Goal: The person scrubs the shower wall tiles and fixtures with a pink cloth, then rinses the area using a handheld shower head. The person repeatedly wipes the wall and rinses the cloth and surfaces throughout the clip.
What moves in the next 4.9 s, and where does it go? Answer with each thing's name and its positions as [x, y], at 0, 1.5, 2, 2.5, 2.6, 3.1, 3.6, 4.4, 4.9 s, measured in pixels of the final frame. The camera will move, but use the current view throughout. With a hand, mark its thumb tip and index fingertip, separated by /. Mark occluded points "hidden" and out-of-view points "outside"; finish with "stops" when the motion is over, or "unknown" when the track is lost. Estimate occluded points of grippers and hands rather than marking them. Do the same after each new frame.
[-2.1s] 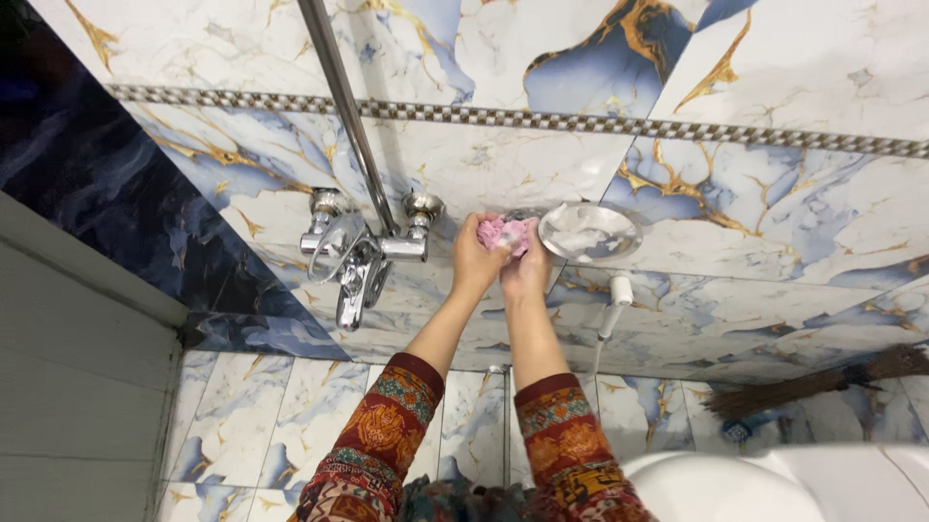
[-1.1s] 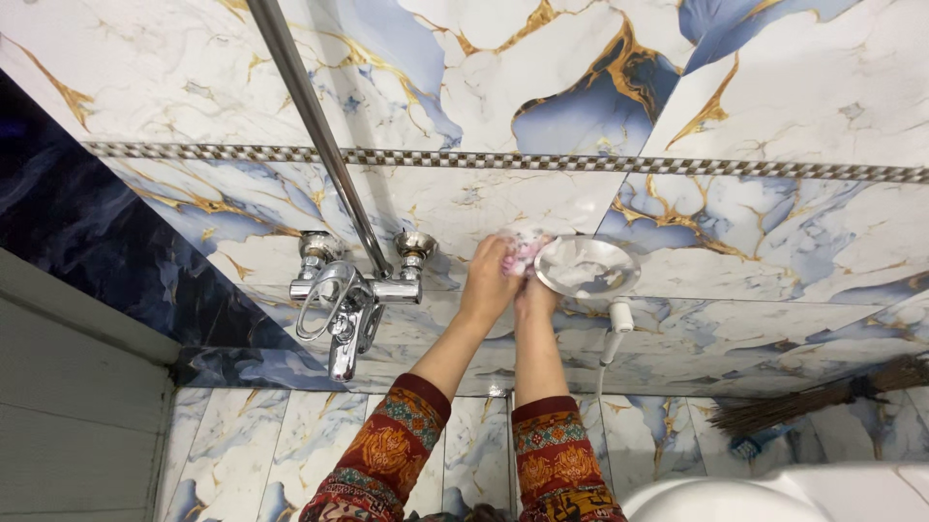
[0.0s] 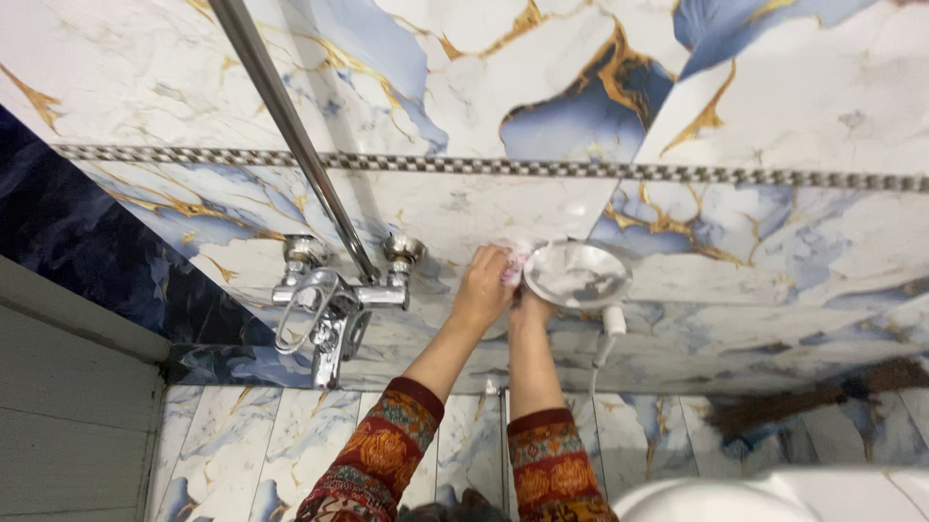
pink cloth: [514, 267] [570, 296] [527, 290] [510, 268] [485, 267] [603, 216] [546, 214] [593, 193] [382, 156]
left hand: [508, 274]/[509, 255] [450, 313]/[457, 299] [458, 306]/[463, 291] [478, 300]/[482, 283] [468, 294]/[472, 278] [457, 253]/[462, 234] [455, 241]/[457, 194] [420, 236]/[444, 176] [378, 221]/[379, 184]
right hand: [533, 260]/[542, 255] [608, 294]/[606, 291] [579, 271]/[575, 261] [510, 276]/[516, 262] [483, 276]/[487, 254] [594, 230]/[618, 205] [557, 221]/[572, 214] [606, 197]/[619, 184] [384, 185]/[377, 168]

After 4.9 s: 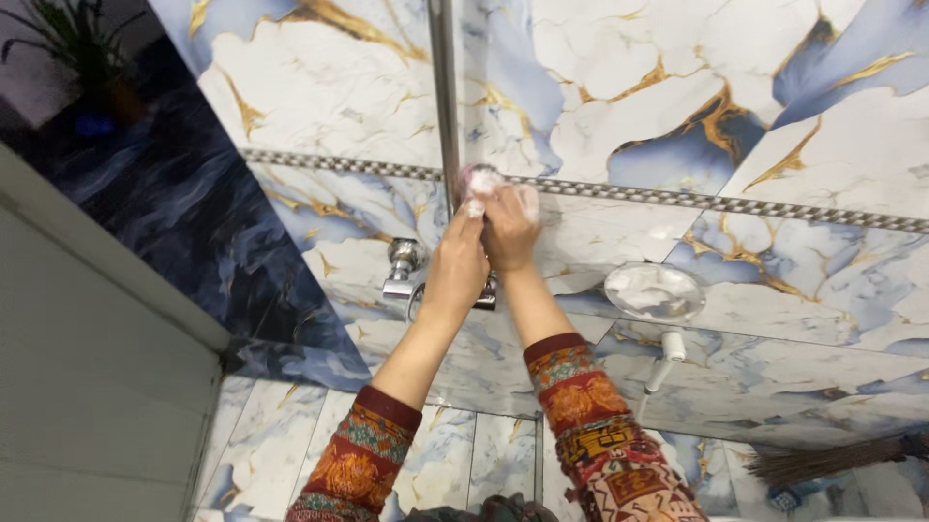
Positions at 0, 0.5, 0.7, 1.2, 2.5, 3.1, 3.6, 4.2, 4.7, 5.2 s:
pink cloth: [480, 183] [703, 178] [677, 137] [651, 159] [439, 39] outside [714, 35] [438, 1] outside outside
left hand: [474, 236]/[480, 205] [492, 207]/[501, 153] [496, 218]/[493, 158] [432, 165]/[419, 135] [378, 61]/[395, 73] [390, 30]/[360, 13] outside/[371, 15] outside outside outside
right hand: [478, 208]/[475, 192] [708, 170]/[743, 155] [673, 131]/[714, 104] [606, 149]/[607, 126] [410, 77]/[393, 35] outside [669, 55]/outside [418, 56]/outside outside outside

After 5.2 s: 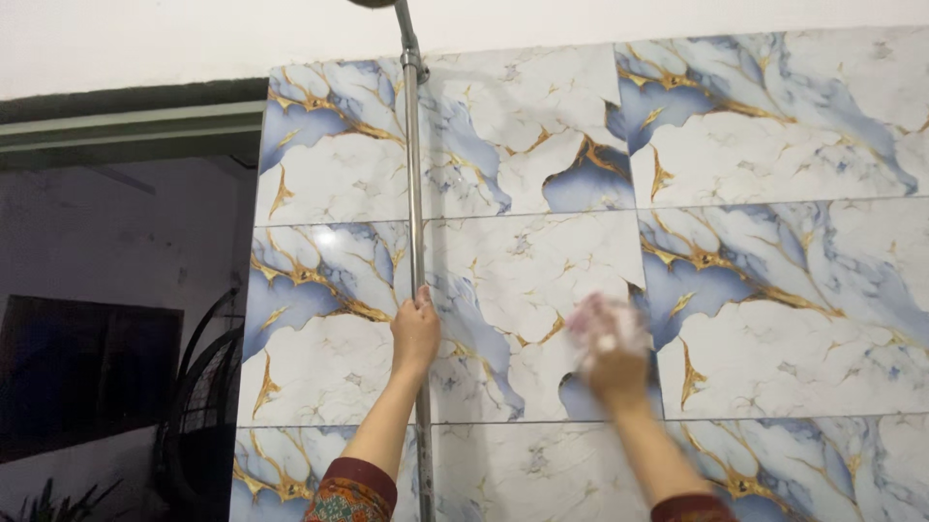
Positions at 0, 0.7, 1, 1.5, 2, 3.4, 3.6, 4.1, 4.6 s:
pink cloth: [605, 325] [558, 367] [631, 267] [519, 348] [466, 262] [681, 291] [591, 280] [615, 316] [550, 366]
left hand: [424, 286]/[426, 310] [422, 266]/[419, 287] [436, 272]/[435, 292] [427, 294]/[427, 311] [435, 296]/[436, 315] [426, 237]/[435, 263] [434, 259]/[443, 284] [420, 298]/[429, 335] [534, 390]/[511, 349]
right hand: [580, 328]/[584, 297] [532, 375]/[535, 348] [602, 260]/[625, 240] [514, 366]/[498, 332] [455, 269]/[449, 239] [665, 284]/[691, 269] [572, 276]/[588, 263] [602, 321]/[596, 307] [580, 363]/[592, 333]

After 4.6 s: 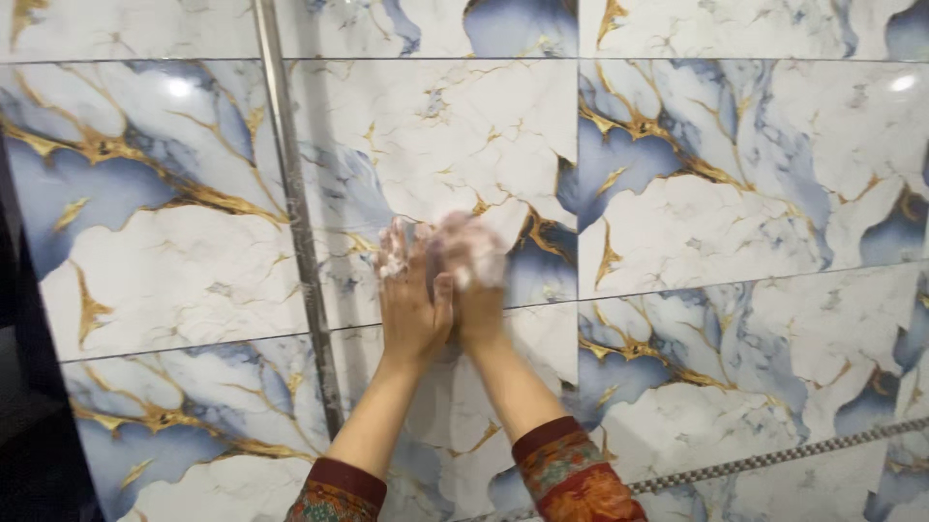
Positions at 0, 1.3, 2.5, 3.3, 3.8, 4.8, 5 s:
pink cloth: [467, 246] [491, 217] [414, 108] [391, 70] [398, 161] [530, 266] [608, 287]
left hand: [451, 274]/[423, 229] [508, 250]/[482, 197] [350, 173]/[317, 137] [327, 197]/[287, 166] [369, 212]/[327, 168] [388, 283]/[363, 237] [414, 287]/[387, 241]
right hand: [501, 242]/[516, 207] [448, 254]/[457, 211] [405, 124]/[404, 77] [374, 84]/[387, 36] [391, 172]/[397, 130] [522, 279]/[518, 247] [597, 298]/[612, 265]

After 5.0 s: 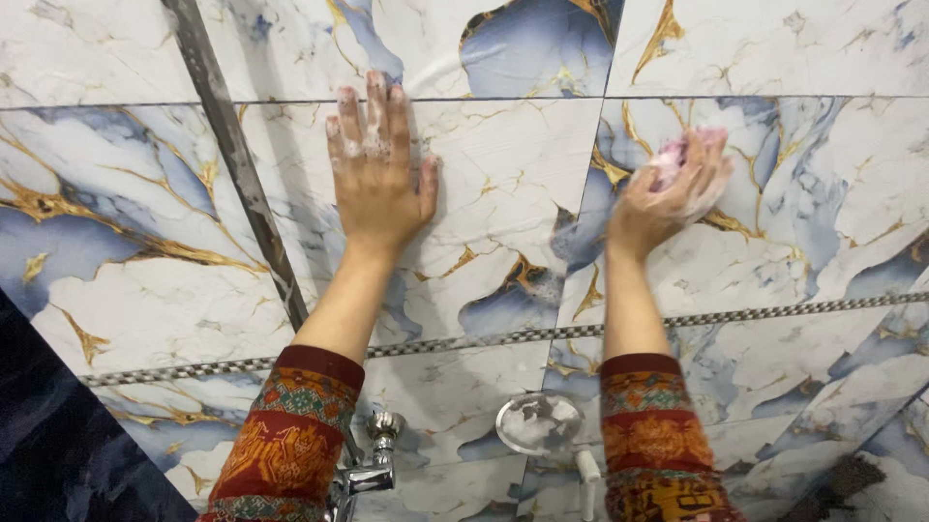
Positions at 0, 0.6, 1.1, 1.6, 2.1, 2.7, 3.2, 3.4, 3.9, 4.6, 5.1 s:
pink cloth: [684, 170] [566, 277] [642, 453] outside outside stops
white handheld shower sprayer: [588, 477] [588, 477] [588, 477] [588, 477] [588, 477] [613, 476] [560, 520] [528, 516] outside outside outside
left hand: [430, 159]/[393, 93] [480, 265]/[464, 198] [612, 466]/[608, 433] outside outside [567, 510]/[573, 506] outside outside outside outside outside
right hand: [653, 176]/[684, 135] [560, 300]/[559, 255] [629, 466]/[663, 429] outside outside [598, 487]/[619, 473] outside/[553, 488] [508, 518]/[527, 497] outside outside outside

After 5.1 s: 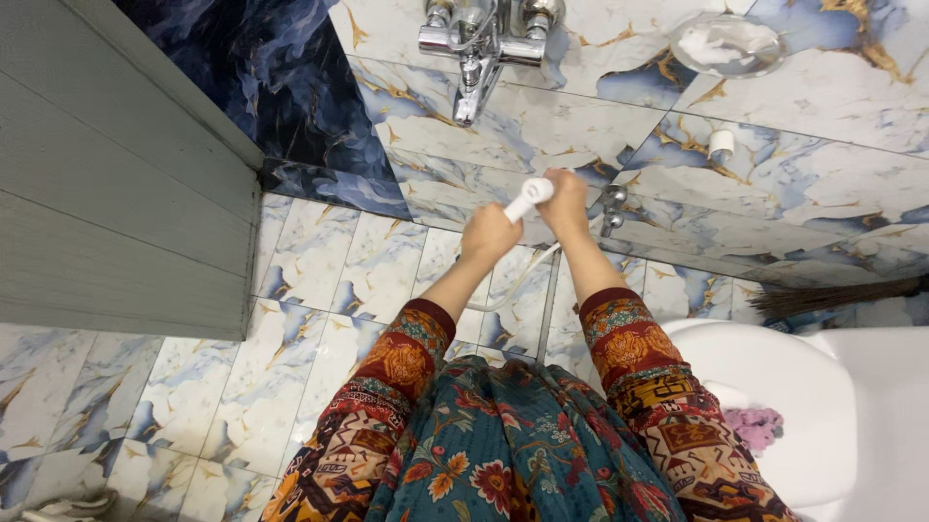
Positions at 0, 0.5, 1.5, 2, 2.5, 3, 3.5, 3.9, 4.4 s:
white handheld shower sprayer: [528, 197] [542, 174] [541, 173] [533, 226] [559, 210] [656, 178] [807, 145] [837, 133] [857, 102]
left hand: [517, 220]/[510, 222] [528, 201]/[519, 201] [558, 182]/[530, 194] [521, 181]/[527, 179] [528, 185]/[533, 184] [555, 178]/[561, 174] [655, 127]/[668, 73] [654, 124]/[670, 56] [631, 108]/[637, 52]
right hand: [540, 188]/[544, 186] [561, 177]/[568, 177] [526, 218]/[532, 193] [533, 240]/[539, 240] [544, 241]/[544, 238] [609, 192]/[631, 207] [732, 155]/[726, 173] [762, 137]/[765, 156] [771, 113]/[780, 130]

